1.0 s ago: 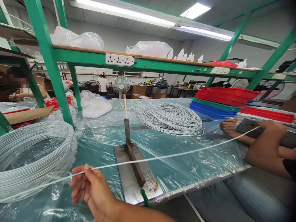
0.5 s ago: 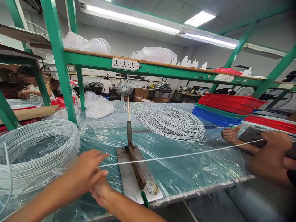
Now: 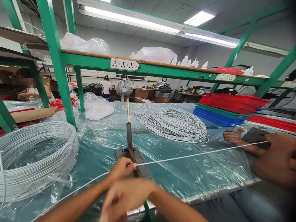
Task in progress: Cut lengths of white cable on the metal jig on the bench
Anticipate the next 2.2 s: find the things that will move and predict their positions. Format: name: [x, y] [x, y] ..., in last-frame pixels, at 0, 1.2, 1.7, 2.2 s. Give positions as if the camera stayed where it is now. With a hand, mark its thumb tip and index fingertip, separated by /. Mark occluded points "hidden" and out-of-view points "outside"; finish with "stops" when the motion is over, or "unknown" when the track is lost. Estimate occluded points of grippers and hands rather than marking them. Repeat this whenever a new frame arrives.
white cable: [143, 164] [141, 164] [138, 166] [135, 160]
cutter lever with blade and wooden handle: [129, 121] [154, 143] [161, 180] hidden
left hand: [136, 163]/[134, 171] [135, 163]/[130, 171] [135, 164]/[130, 171] [136, 157]/[131, 166]
right hand: [103, 218]/outside [161, 134]/[159, 134] [160, 196]/[156, 190] unknown

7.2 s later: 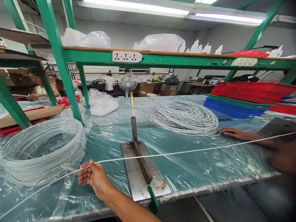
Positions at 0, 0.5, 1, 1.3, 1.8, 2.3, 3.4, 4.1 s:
white cable: [129, 158] [143, 158] [147, 157] [146, 156] [145, 156] [141, 157] [113, 132] [104, 126]
cutter lever with blade and wooden handle: [133, 115] [133, 115] [133, 115] [133, 114] [139, 114] [167, 168] [144, 116] [132, 112]
right hand: [91, 155]/[82, 168] [87, 162]/[81, 174] [123, 131]/[122, 136] [133, 96]/[132, 98] [149, 87]/[140, 96] [171, 181]/[165, 167] [161, 91]/[144, 103] [117, 126]/[115, 119]

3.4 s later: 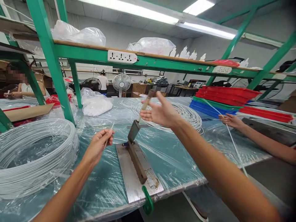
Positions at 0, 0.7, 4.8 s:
white cable: [110, 134] [101, 128] [121, 166]
cutter lever with blade and wooden handle: [140, 117] [128, 115] [128, 115]
left hand: [115, 131]/[115, 134] [103, 130]/[103, 130] unknown
right hand: [156, 93]/[140, 104] [113, 128]/[111, 120] [97, 174]/[90, 181]

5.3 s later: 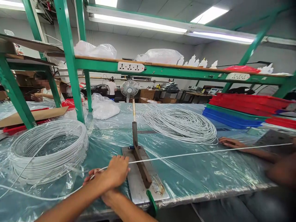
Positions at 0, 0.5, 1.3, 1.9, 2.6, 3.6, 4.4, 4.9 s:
white cable: [134, 162] [138, 162] [143, 161] [141, 162] [136, 154] [106, 141] [136, 166] [139, 169]
cutter lever with blade and wooden handle: [135, 120] [135, 120] [141, 119] [166, 172] [166, 185] [134, 119] stops
right hand: [96, 169]/[90, 176] [119, 158]/[117, 166] [150, 96]/[142, 102] [168, 190]/[158, 177] [168, 206]/[165, 183] [117, 155]/[111, 143] [250, 145]/[239, 144] unknown

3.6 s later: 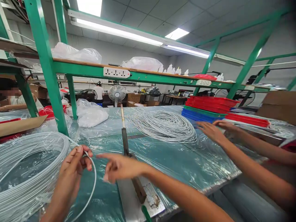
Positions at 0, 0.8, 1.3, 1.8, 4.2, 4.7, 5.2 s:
white cable: [92, 160] [128, 178] [132, 184] [144, 202] [114, 185] [130, 177] [136, 177]
right hand: [105, 176]/[98, 159] [223, 142]/[216, 142] unknown

